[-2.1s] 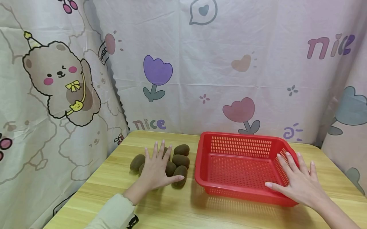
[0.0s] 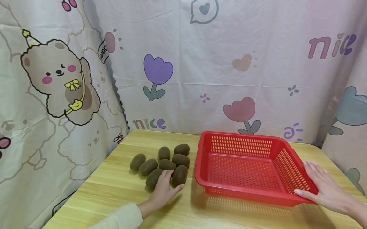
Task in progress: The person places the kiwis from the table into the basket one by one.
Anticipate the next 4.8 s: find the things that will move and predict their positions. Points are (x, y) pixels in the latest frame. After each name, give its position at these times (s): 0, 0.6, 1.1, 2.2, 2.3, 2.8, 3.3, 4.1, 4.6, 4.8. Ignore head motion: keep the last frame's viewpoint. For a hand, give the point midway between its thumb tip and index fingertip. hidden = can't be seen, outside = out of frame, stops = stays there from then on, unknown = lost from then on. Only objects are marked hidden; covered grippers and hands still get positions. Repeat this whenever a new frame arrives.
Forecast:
brown kiwi: (179, 176) (180, 176) (179, 175) (179, 164) (179, 162) (181, 158) (195, 155) (218, 161) (223, 176) (224, 178)
left hand: (175, 179) (175, 180) (175, 180) (172, 168) (172, 166) (176, 161) (190, 159) (214, 165) (218, 181) (219, 183)

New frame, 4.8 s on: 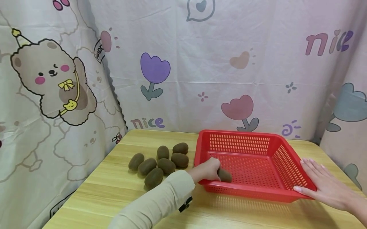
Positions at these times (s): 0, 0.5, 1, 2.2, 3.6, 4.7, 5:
brown kiwi: (223, 176) (222, 178) (216, 179) stops
left hand: (217, 181) (216, 182) (218, 167) (184, 159) (174, 161) (176, 164) (177, 166)

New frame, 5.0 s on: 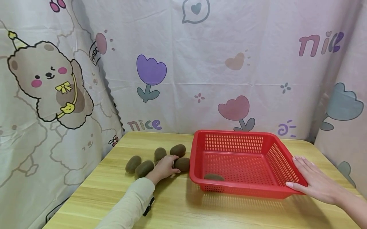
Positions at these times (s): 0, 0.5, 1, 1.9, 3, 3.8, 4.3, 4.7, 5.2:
brown kiwi: (182, 165) (182, 164) (181, 159) (178, 144) (201, 148) (223, 161) (221, 166) (221, 169) (215, 168)
left hand: (176, 166) (176, 165) (175, 160) (171, 146) (194, 150) (218, 163) (216, 169) (216, 171) (220, 152)

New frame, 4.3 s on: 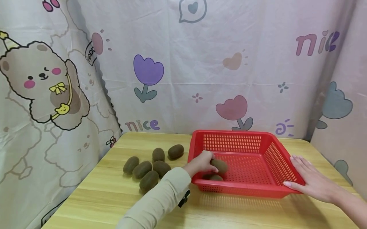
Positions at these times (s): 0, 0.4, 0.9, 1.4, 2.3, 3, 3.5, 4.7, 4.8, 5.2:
left hand: (214, 170) (213, 171) (217, 152) (204, 142) (183, 149) (169, 165) (157, 174) (151, 177) (151, 177) (148, 179)

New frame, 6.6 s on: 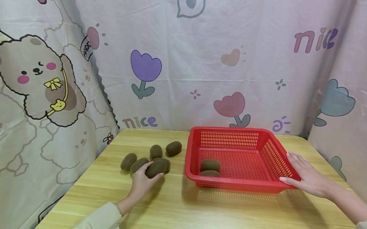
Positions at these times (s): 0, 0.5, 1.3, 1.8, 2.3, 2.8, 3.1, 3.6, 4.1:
brown kiwi: (156, 169) (161, 165) (169, 157) (178, 154) (190, 152) (204, 154) (212, 156) (227, 161) (235, 164)
left hand: (153, 169) (158, 165) (168, 157) (177, 153) (189, 151) (204, 153) (212, 156) (229, 162) (237, 167)

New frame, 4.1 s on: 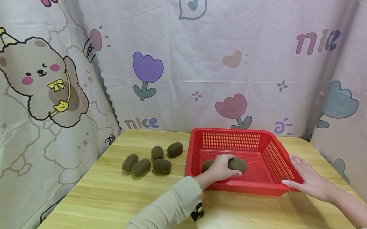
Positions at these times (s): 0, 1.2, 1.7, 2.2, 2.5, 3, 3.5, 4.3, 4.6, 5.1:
brown kiwi: (237, 166) (230, 174) stops
left hand: (238, 168) (234, 174) (229, 167) (219, 160) (211, 159) (196, 160) (179, 161) (166, 163) (162, 163) (162, 165)

